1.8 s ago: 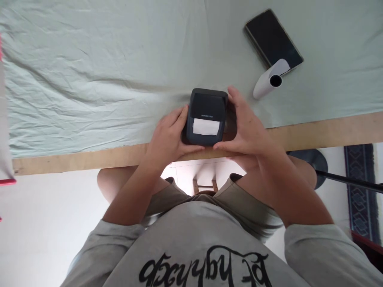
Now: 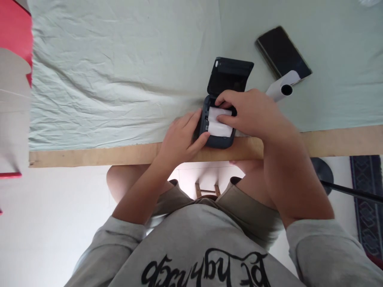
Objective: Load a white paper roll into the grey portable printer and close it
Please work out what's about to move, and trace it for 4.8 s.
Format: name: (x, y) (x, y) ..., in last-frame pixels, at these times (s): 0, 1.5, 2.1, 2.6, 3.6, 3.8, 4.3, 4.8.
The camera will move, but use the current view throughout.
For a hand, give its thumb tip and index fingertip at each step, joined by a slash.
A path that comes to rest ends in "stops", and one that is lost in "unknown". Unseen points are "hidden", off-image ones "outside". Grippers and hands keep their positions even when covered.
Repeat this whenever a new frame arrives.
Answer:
white paper roll with narrow core: (220, 116) (253, 108) (257, 106) stops
thin white paper roll with wide core: (281, 90) (281, 90) (281, 90) (279, 91) (282, 99) (281, 94) (285, 92) (223, 111)
right hand: (220, 118)/(216, 106) (245, 114)/(244, 101) (267, 109)/(273, 92) (272, 96)/(274, 85) (270, 102)/(280, 82) (271, 103)/(281, 79) (275, 97)/(285, 76) (230, 116)/(220, 111)

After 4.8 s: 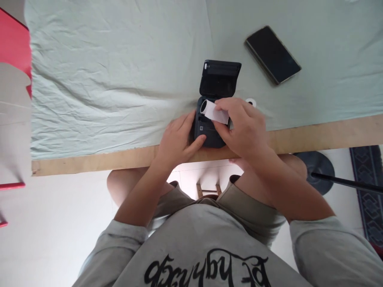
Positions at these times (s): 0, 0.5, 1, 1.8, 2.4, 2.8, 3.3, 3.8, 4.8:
thin white paper roll with wide core: (215, 112) (213, 107) (213, 118) (213, 122) (213, 123) hidden hidden hidden hidden
left hand: (205, 135)/(198, 112) (205, 136)/(199, 112) (202, 129)/(199, 113) (204, 130)/(200, 113) (205, 132)/(198, 114) (206, 132)/(199, 115) (209, 139)/(207, 113) (209, 141)/(208, 116) (215, 145)/(199, 107)
right hand: (222, 117)/(212, 112) (222, 110)/(216, 115) (219, 125)/(215, 133) (231, 116)/(231, 103) (228, 112)/(235, 95) (232, 117)/(238, 100) (227, 127)/(216, 117) (225, 130)/(213, 115) (228, 128)/(226, 104)

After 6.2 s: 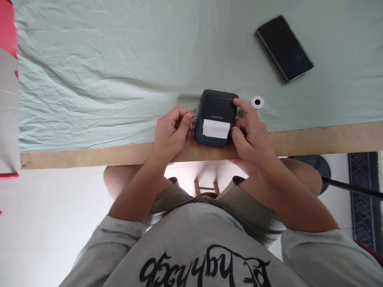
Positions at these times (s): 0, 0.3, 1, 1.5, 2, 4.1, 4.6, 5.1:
thin white paper roll with wide core: hidden hidden hidden hidden hidden (317, 59) (305, 86) (294, 93)
left hand: (196, 111)/(191, 123) (199, 118)/(196, 122) (215, 153)/(202, 104) (216, 149)/(205, 107) (214, 142)/(202, 106) (207, 134)/(198, 106) stops
right hand: (230, 128)/(230, 102) (231, 128)/(232, 102) (230, 131)/(232, 99) (218, 142)/(228, 102) (226, 125)/(233, 94) (316, 72)/(292, 52) (315, 88)/(309, 74) (273, 97)/(284, 98)

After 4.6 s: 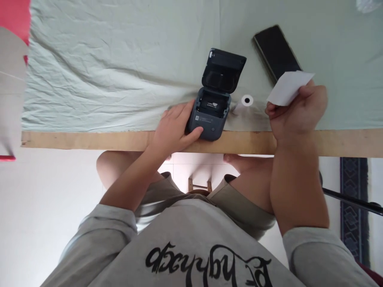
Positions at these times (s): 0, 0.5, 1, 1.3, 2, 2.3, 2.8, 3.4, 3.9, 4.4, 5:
white paper roll with narrow core: (243, 104) (243, 104) (243, 104) (243, 104) (241, 108) (246, 88) (214, 97) (208, 107) (208, 113) hidden hidden
thin white paper roll with wide core: (288, 88) (281, 96) (267, 90) stops
right hand: (295, 90)/(293, 78) (261, 98)/(271, 100) (260, 100)/(270, 79) (253, 106)/(257, 88) (236, 114)/(231, 95) (238, 102)/(247, 77) (216, 104)/(212, 101) (211, 116)/(212, 122) (218, 113)/(219, 115) (244, 100)/(252, 83) (213, 114)/(215, 92)

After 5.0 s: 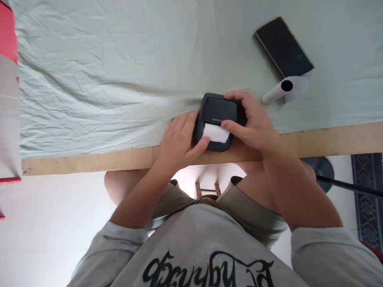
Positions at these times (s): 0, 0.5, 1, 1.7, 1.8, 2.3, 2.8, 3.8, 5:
grey portable printer: (217, 122) (216, 122) (216, 123) (216, 124) (216, 125) (218, 125) (215, 116) stops
left hand: (209, 135)/(201, 112) (212, 143)/(207, 113) (214, 152)/(199, 110) (213, 152)/(201, 113) (214, 154)/(201, 114) (220, 153)/(201, 115) (217, 143)/(199, 107) (215, 146)/(199, 108) (212, 138)/(196, 107)
right hand: (221, 123)/(222, 99) (222, 120)/(218, 102) (225, 127)/(229, 100) (236, 133)/(233, 101) (236, 136)/(232, 103) (239, 133)/(236, 98) (233, 120)/(227, 89) (230, 124)/(231, 88) (237, 79)/(241, 77)

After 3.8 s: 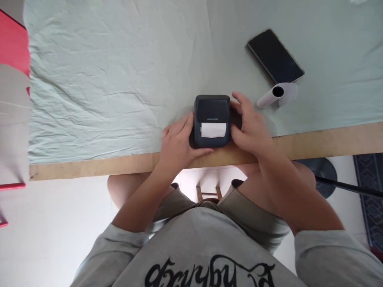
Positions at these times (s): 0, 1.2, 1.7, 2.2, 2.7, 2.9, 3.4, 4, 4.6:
white paper roll with narrow core: hidden (213, 116) (213, 116) (214, 111) (257, 113) (249, 114) (240, 113) stops
thin white paper roll with wide core: (271, 96) (271, 96) (271, 96) (271, 96) (271, 96) (271, 96) (271, 96) (273, 94) (248, 101)
left hand: (213, 150)/(197, 114) (210, 142)/(194, 113) (209, 143)/(195, 115) (213, 145)/(194, 115) (211, 143)/(194, 115) stops
right hand: (227, 128)/(226, 95) (229, 88)/(233, 85) (217, 112)/(211, 107) (219, 115)/(210, 100) (237, 118)/(249, 118) (236, 118)/(242, 113) (265, 110)/(269, 98) (262, 101)/(278, 84) unknown

